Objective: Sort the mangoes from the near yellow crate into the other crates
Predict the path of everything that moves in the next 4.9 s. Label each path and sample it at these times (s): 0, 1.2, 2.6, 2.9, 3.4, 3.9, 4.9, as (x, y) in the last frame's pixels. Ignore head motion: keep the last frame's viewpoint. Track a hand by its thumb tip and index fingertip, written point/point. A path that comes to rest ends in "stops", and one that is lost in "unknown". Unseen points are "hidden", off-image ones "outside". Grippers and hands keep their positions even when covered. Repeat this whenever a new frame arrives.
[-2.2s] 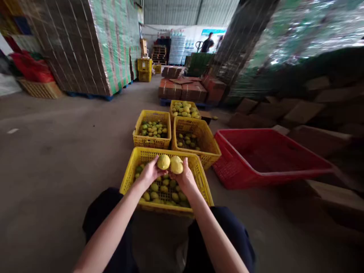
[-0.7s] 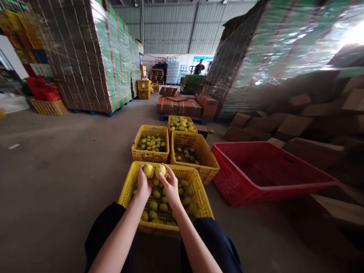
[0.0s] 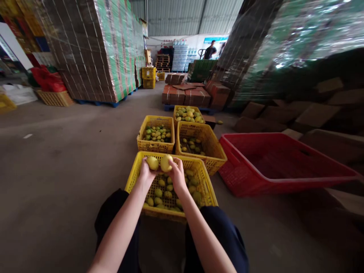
small yellow mango: (152, 163) (151, 162) (138, 162) (140, 163) (155, 160) (152, 156) (158, 167)
large yellow mango: (166, 163) (178, 170) (179, 171) (179, 168) (178, 168) (178, 163) (184, 171)
left hand: (147, 156)/(151, 157) (150, 154)/(153, 154) (134, 157)/(141, 154) (136, 159)/(142, 158) (151, 151)/(158, 157) (153, 150)/(154, 153) (163, 175)/(153, 159)
right hand: (170, 159)/(171, 159) (181, 157)/(176, 164) (180, 164)/(176, 163) (181, 163)/(176, 161) (179, 160)/(177, 163) (171, 164)/(174, 161) (174, 176)/(192, 165)

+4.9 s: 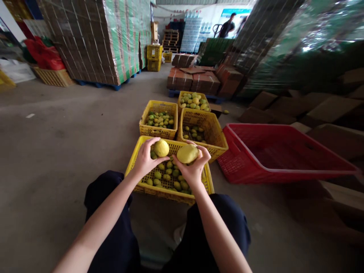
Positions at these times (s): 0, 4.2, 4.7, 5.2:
round green mango: hidden hidden (153, 155) (145, 148)
right hand: (176, 158)/(195, 148) (225, 156)/(224, 154) (220, 152)/(219, 151) (186, 177)/(186, 173)

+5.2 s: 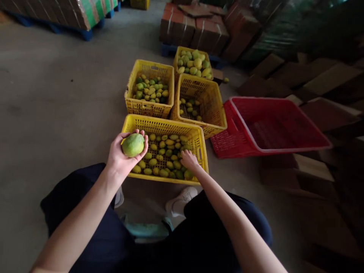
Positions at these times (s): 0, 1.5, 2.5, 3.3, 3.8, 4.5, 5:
round green mango: (133, 145) (137, 142) (153, 132) (160, 135) (154, 132) (147, 140) (149, 133)
yellow-green mango: hidden hidden (194, 139) (184, 143) (175, 135) (172, 143) (168, 135)
left hand: (133, 136)/(135, 132) (131, 132)/(146, 135) (152, 117)/(163, 132) (153, 120)/(163, 135) (145, 120)/(154, 123) (131, 123)/(147, 128) (147, 119)/(150, 122)
right hand: (182, 161)/(181, 156) (180, 156)/(179, 152) (197, 137)/(188, 125) (193, 146)/(182, 136) (171, 140)/(173, 129) (161, 151)/(174, 135) (170, 138)/(173, 133)

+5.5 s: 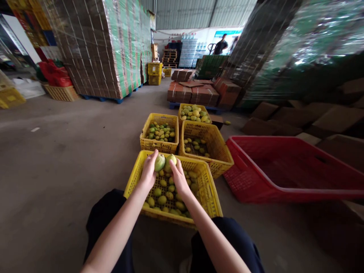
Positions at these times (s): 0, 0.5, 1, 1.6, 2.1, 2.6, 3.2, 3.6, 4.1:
round green mango: (159, 162) (158, 169) (159, 166) (158, 163) (158, 162) (160, 169) (165, 173) (168, 167) (170, 165)
yellow-green mango: (171, 162) (171, 169) (176, 167) (178, 168) (177, 168) (177, 165) (157, 160) (152, 163) hidden
left hand: (158, 149)/(160, 154) (151, 156)/(156, 160) (155, 156)/(158, 160) (153, 151)/(157, 152) (156, 151)/(159, 154) (159, 159)/(161, 155) (150, 149)/(157, 153) (147, 148)/(154, 157) unknown
right hand: (170, 159)/(168, 158) (170, 160)/(169, 164) (182, 152)/(175, 160) (177, 155)/(177, 161) (174, 158)/(176, 162) (180, 159)/(177, 155) (156, 179)/(165, 163) (163, 174)/(170, 159) (174, 162)/(171, 159)

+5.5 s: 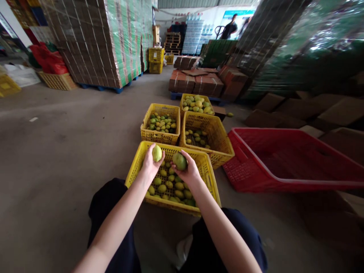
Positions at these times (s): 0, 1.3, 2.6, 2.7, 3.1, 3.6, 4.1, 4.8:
round green mango: (180, 161) (178, 161) (175, 159) (174, 159) (179, 161) (187, 158) (183, 156) (182, 154)
left hand: (155, 144)/(155, 145) (153, 145)/(156, 146) (160, 146)/(161, 150) (160, 145)/(161, 149) (156, 147)/(162, 147) (156, 144)/(159, 136) (159, 142)/(162, 133) (156, 147)/(158, 142)
right hand: (180, 150)/(179, 155) (176, 151)/(178, 154) (178, 148)/(174, 153) (174, 150)/(173, 154) (181, 148)/(177, 152) (194, 147)/(188, 144) (191, 144)/(187, 142) (187, 148)/(184, 144)

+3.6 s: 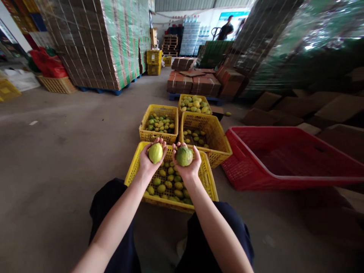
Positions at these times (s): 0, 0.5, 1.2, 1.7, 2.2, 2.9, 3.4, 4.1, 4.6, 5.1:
round green mango: (184, 156) (179, 154) (179, 153) (177, 157) (182, 159) (178, 155) (178, 157) (178, 160) (178, 161) (180, 164)
left hand: (153, 144)/(156, 136) (156, 142)/(159, 133) (153, 147)/(156, 141) (154, 149)/(157, 145) (159, 141)/(160, 146) (156, 145)/(157, 146) (154, 144)/(159, 142) (155, 147)/(158, 144) (154, 143)/(157, 144) (151, 144)/(153, 145)
right hand: (190, 145)/(184, 143) (187, 143)/(184, 141) (184, 146)/(181, 143) (180, 150)/(178, 149) (188, 142)/(180, 150) (179, 146)/(175, 147) (178, 148)/(177, 149) (180, 153)/(176, 153) (180, 153)/(178, 155) (184, 156)/(181, 156)

